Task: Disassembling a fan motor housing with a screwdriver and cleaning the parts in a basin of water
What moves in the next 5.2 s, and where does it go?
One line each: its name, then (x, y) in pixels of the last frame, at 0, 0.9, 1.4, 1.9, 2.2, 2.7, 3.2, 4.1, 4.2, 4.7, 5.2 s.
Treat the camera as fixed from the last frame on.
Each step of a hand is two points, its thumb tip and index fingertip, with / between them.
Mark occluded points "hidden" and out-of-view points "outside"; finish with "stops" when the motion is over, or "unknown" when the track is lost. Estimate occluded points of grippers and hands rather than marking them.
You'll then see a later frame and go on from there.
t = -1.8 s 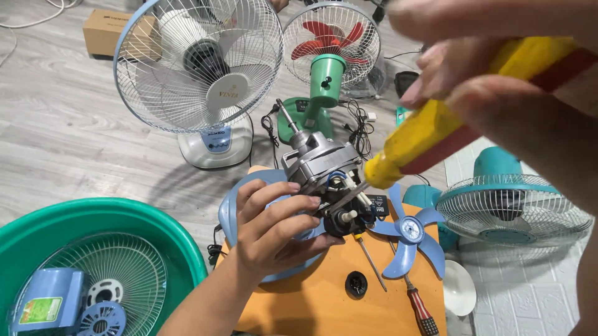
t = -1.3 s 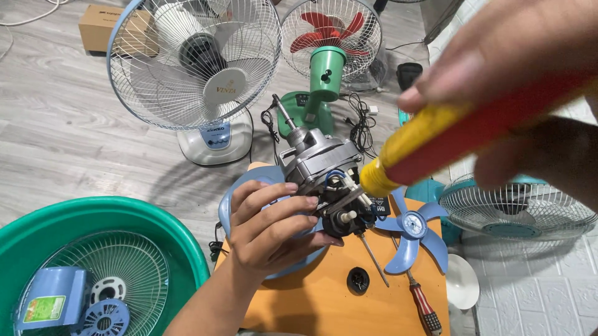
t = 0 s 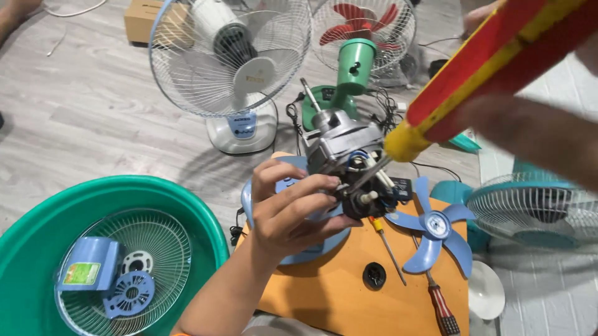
yellow and red screwdriver: (448, 98) (455, 124) (534, 164) (597, 196) (484, 326) (397, 322) (409, 322) (409, 317) (407, 316) (416, 321) (416, 321)
blue fan body with exposed motor: (323, 182) (321, 190) (323, 183) (338, 208) (345, 206) (346, 207) (347, 211) stops
left hand: (357, 220)/(331, 204) (353, 224)/(334, 209) (355, 217)/(339, 203) (361, 212)/(351, 195) (400, 218)/(368, 197) (396, 208)/(378, 199) (398, 222)/(379, 205) (377, 232)/(367, 215) (363, 251)/(354, 239) outside (347, 330)/(349, 316)
right hand: (422, 124)/(419, 123) (511, 129)/(486, 62) unknown

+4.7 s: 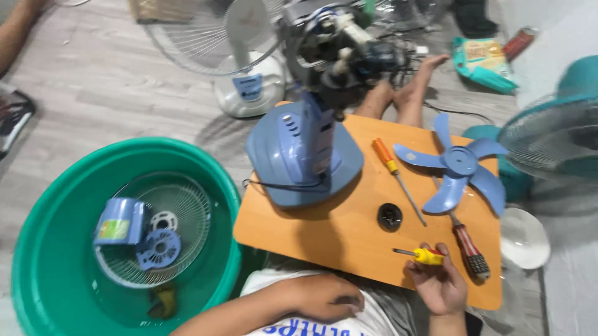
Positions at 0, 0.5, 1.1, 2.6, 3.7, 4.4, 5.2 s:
yellow and red screwdriver: (423, 256) (424, 256) (423, 255) (413, 257) (411, 259) stops
left hand: (350, 307)/(358, 302) (355, 272)/(359, 262) (347, 271)/(348, 265) (282, 207)/(276, 196) (289, 207)/(272, 181) (292, 207)/(274, 174) (293, 204)/(275, 171)
right hand: (447, 259)/(440, 247) (446, 257)/(441, 248) (446, 255)/(440, 246) (442, 255)/(434, 245) (441, 255)/(431, 244) (437, 257)/(431, 249) (434, 252)/(429, 245)

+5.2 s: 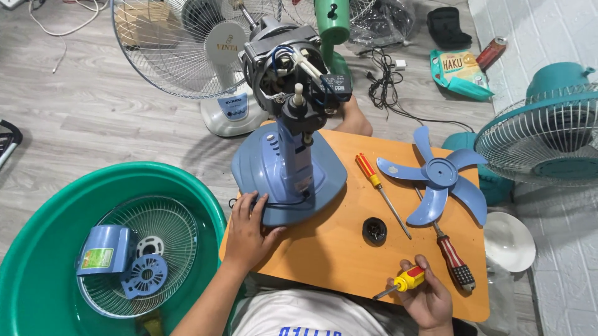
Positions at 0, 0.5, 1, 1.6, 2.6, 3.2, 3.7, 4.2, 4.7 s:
yellow and red screwdriver: (404, 282) (417, 277) (418, 268) (406, 280) (416, 264) (440, 246) (437, 231) (455, 244) (456, 245)
black round cap: (375, 231) (375, 231) (375, 231) (375, 231) (375, 231) (375, 231) (375, 225) stops
left hand: (285, 226)/(265, 195) (286, 227)/(268, 196) (286, 228)/(266, 195) (284, 226)/(265, 194) (285, 223)/(265, 192) (330, 245)/(330, 236) (388, 240)/(390, 230) (381, 234)/(380, 223) (383, 238)/(373, 227)
right hand: (428, 270)/(422, 263) (436, 272)/(435, 266) (435, 260)/(433, 256) (433, 273)/(425, 265) (441, 271)/(441, 257) (460, 248)/(457, 233) (462, 241)/(457, 230) (481, 245)/(468, 233) (481, 247)/(470, 233)

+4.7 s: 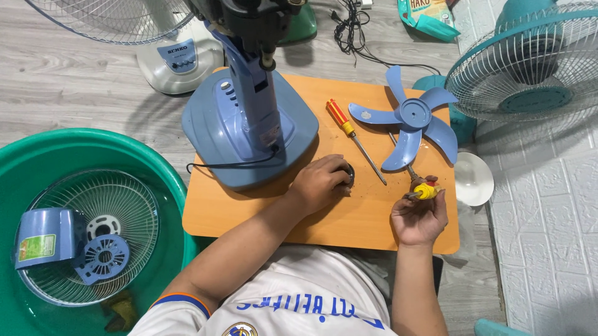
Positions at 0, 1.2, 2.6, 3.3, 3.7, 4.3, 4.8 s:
yellow and red screwdriver: (423, 191) (426, 193) (445, 209) (439, 210) (434, 207) (436, 198) (433, 202)
blue slotted motor cover plate: (105, 257) (105, 257) hidden (96, 230) (101, 208) (97, 210) (72, 207)
black round cap: (346, 175) (361, 175) (369, 178) stops
left hand: (354, 191)/(344, 181) (348, 188)/(360, 173) (110, 225)/(106, 221) (112, 235)/(92, 219) (75, 219)/(78, 213) (74, 222)/(86, 203) (68, 216)/(70, 206)
right hand: (446, 190)/(435, 179) (449, 188)/(437, 177) (448, 206)/(439, 177) (449, 202)/(434, 179) (449, 198)/(431, 181) (453, 188)/(436, 176) (452, 189)/(435, 178)

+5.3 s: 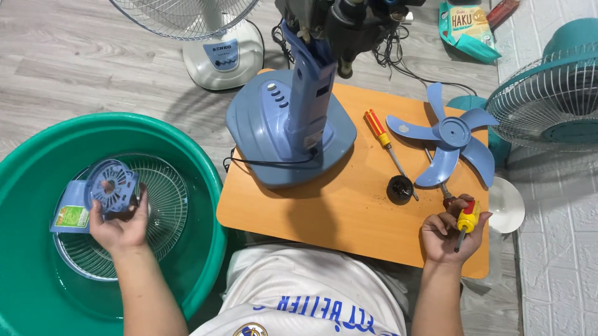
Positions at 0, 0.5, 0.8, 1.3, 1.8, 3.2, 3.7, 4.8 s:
blue slotted motor cover plate: (111, 186) (115, 180) (104, 178) (113, 189) (125, 187) (130, 193) (134, 195) (125, 195)
left hand: (98, 202)/(106, 184) (85, 201)/(105, 184) (101, 199)/(113, 194) (113, 200)/(120, 195) (118, 199)/(125, 194) (97, 198)/(121, 182) (102, 199)/(123, 181) (95, 203)/(111, 181)

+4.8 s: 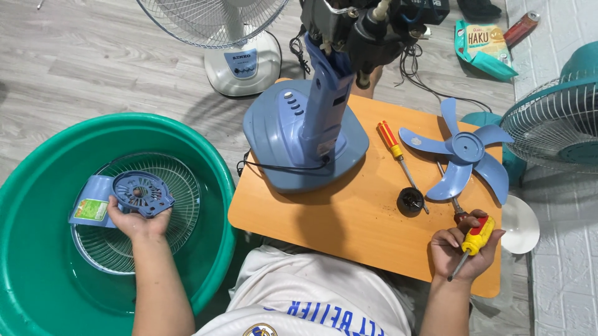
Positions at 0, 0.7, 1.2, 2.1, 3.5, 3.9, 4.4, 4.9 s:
yellow and red screwdriver: (473, 243) (473, 244) (473, 245) (471, 246) (474, 234) (399, 230) (378, 207) (401, 198)
blue slotted motor cover plate: (140, 193) (125, 198) (109, 203) (124, 196) (138, 189) (138, 187) (146, 186) (145, 184)
left hand: (111, 199)/(127, 179) (98, 209)/(107, 188) (87, 221)/(89, 190) (97, 213)/(106, 187) (111, 200)/(127, 180) (112, 197)/(128, 180) (119, 195)/(139, 183) (119, 195)/(139, 183)
right hand: (506, 232)/(486, 214) (505, 232)/(486, 215) (506, 234)/(486, 215) (504, 234)/(486, 215) (527, 233)/(509, 209) (395, 261)/(413, 272) (373, 242)/(376, 247) (402, 226)/(400, 221)

